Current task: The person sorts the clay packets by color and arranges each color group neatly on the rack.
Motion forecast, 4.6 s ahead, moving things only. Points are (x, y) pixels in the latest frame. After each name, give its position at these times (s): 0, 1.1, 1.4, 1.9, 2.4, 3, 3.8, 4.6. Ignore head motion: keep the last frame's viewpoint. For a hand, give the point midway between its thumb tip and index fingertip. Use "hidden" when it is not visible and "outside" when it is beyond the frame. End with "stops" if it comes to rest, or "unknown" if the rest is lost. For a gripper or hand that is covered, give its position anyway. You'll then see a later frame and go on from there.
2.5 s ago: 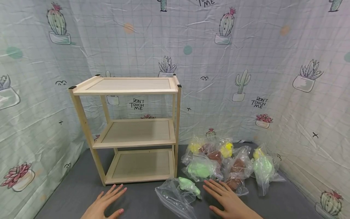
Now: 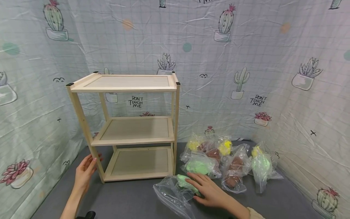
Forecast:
green clay in clear plastic bag: (178, 190) (176, 191) (175, 192) (179, 188) (188, 174) (202, 143) (210, 100) (169, 70)
right hand: (188, 190) (184, 191) (185, 191) (188, 187) (196, 172) (212, 140) (223, 99) (185, 69)

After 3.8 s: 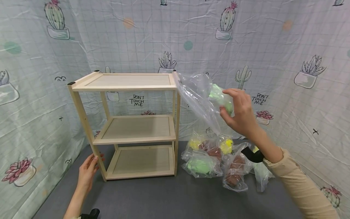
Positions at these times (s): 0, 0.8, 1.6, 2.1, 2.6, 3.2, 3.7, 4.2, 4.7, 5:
green clay in clear plastic bag: (208, 99) (166, 68) (151, 73) (150, 77) (140, 76) (111, 75) (93, 73) stops
right hand: (222, 99) (184, 67) (164, 74) (169, 81) (157, 89) (124, 91) (104, 90) (102, 90) (118, 93) (129, 100)

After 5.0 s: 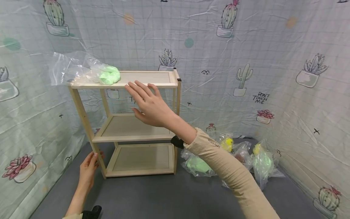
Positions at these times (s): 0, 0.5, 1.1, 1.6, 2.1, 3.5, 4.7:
right hand: (128, 98) (159, 124) (191, 149) (204, 155) (207, 161) (203, 168) (201, 166)

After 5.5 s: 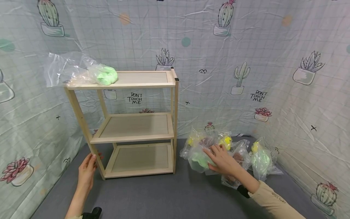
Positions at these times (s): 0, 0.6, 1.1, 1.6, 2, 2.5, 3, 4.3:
green clay in clear plastic bag: (201, 158) (207, 131) (207, 103) (202, 78) (191, 58) (160, 58) (149, 62) (150, 69)
right hand: (204, 158) (214, 130) (214, 101) (211, 74) (200, 54) (168, 53) (157, 57) (162, 81)

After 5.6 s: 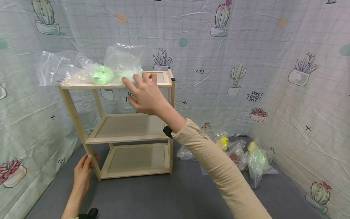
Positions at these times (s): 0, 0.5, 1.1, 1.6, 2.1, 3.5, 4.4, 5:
right hand: (124, 87) (114, 87) (120, 95) (147, 112) (182, 137) (258, 158) (254, 158) (247, 158)

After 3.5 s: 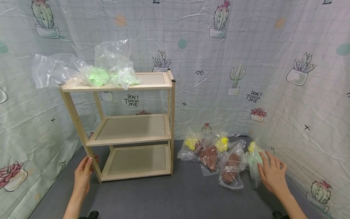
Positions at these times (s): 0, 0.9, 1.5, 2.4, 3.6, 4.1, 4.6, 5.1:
green clay in clear plastic bag: (255, 163) (254, 161) (253, 160) (253, 158) (252, 159) (255, 154) (244, 144) (232, 133)
right hand: (259, 157) (255, 157) (248, 158) (247, 159) (253, 165) (259, 158) (248, 150) (236, 139)

